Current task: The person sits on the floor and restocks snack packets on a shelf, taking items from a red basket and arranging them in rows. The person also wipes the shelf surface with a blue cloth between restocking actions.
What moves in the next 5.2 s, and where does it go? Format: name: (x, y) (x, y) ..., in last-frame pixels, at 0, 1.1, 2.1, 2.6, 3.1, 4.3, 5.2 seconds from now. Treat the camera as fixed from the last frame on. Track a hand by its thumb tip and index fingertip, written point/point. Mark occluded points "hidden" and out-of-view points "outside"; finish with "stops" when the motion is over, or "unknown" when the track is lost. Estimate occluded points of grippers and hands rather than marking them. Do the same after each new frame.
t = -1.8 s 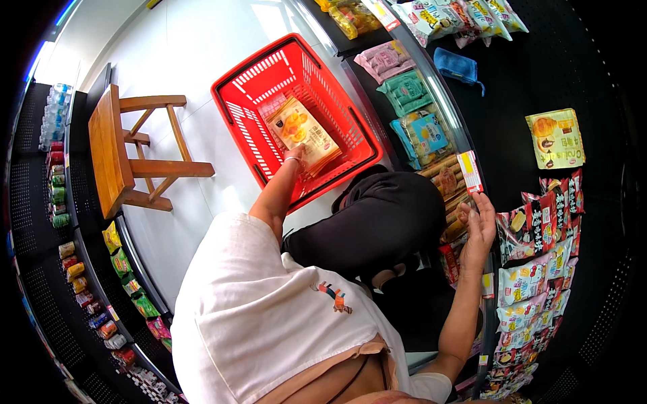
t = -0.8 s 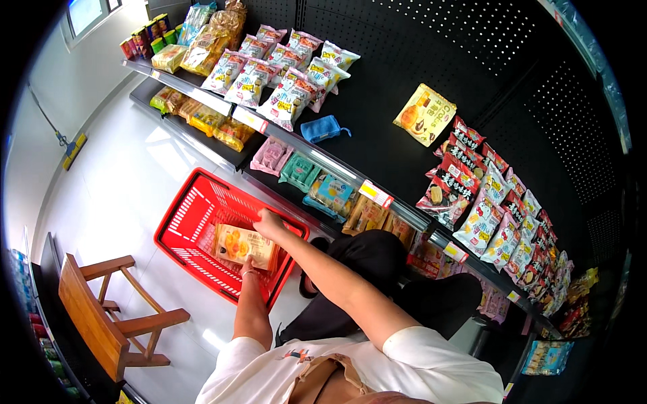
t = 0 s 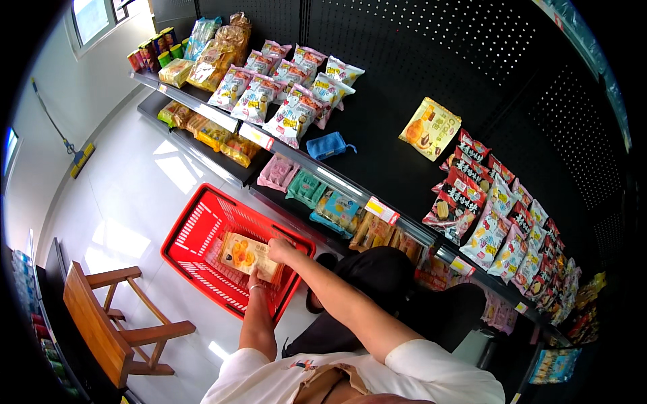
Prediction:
stack of yellow pastry packets: (251, 257) (230, 259) (323, 139) (390, 150) (386, 163) (380, 169) (391, 172)
left hand: (254, 265)/(260, 264) (230, 275)/(229, 271) (298, 178)/(283, 150) (369, 150)/(363, 141) (372, 166)/(358, 149) (346, 148)/(336, 140) (358, 160)/(357, 142)
right hand: (268, 255)/(270, 249) (252, 241)/(261, 238) (352, 164)/(366, 135) (437, 179)/(437, 166) (456, 217)/(456, 201) (429, 243)/(430, 228) (427, 242)/(428, 226)

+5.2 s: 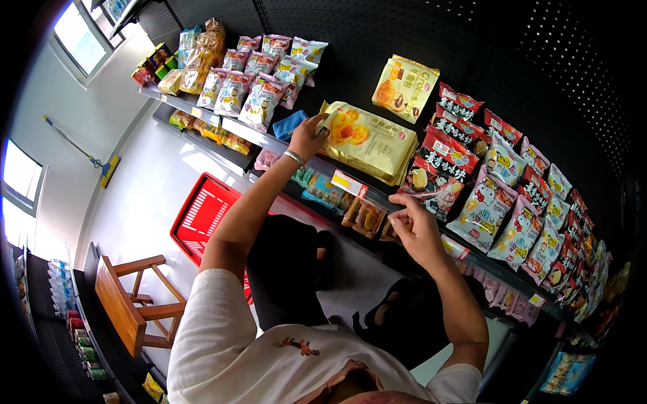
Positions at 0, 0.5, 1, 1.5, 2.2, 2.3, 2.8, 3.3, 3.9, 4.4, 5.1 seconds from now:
blue cloth: (289, 124) (289, 124) (289, 124) (296, 122) (255, 135) (264, 137) (283, 151) (279, 148) (241, 211) (255, 209) (276, 206)
left hand: (328, 133)/(326, 116) (367, 134)/(370, 114) (387, 151)/(392, 130) (291, 132)/(291, 123) (263, 145)/(257, 138) (273, 149)/(268, 140) (287, 169)/(284, 151) (278, 166)/(278, 148) (244, 217)/(239, 207) unknown
right hand: (394, 217)/(394, 198) (388, 220)/(388, 200) (385, 223)/(382, 205) (381, 225)/(379, 205) (381, 228)/(377, 209) (380, 229)/(376, 210) (374, 238)/(368, 221) (378, 242)/(375, 224) (363, 238)/(361, 221) (359, 235)/(357, 217) (374, 246)/(371, 225)

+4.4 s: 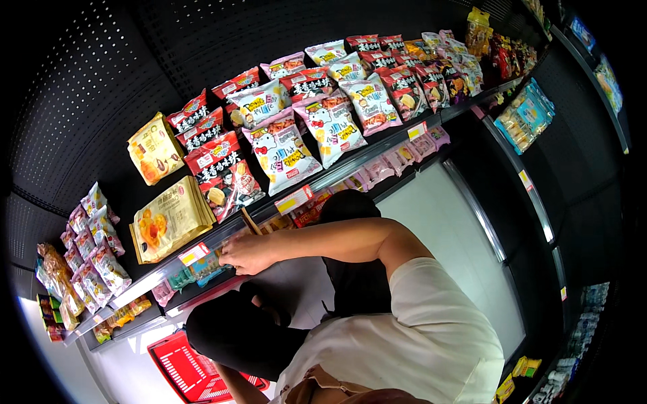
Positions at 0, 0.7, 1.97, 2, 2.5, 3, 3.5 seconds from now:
blue cloth: (193, 329) (197, 313) (196, 320) (196, 319) (190, 320) (200, 344) (193, 315)
right hand: (240, 272)/(225, 263) (251, 268)/(233, 259) (252, 265)/(235, 261) stops

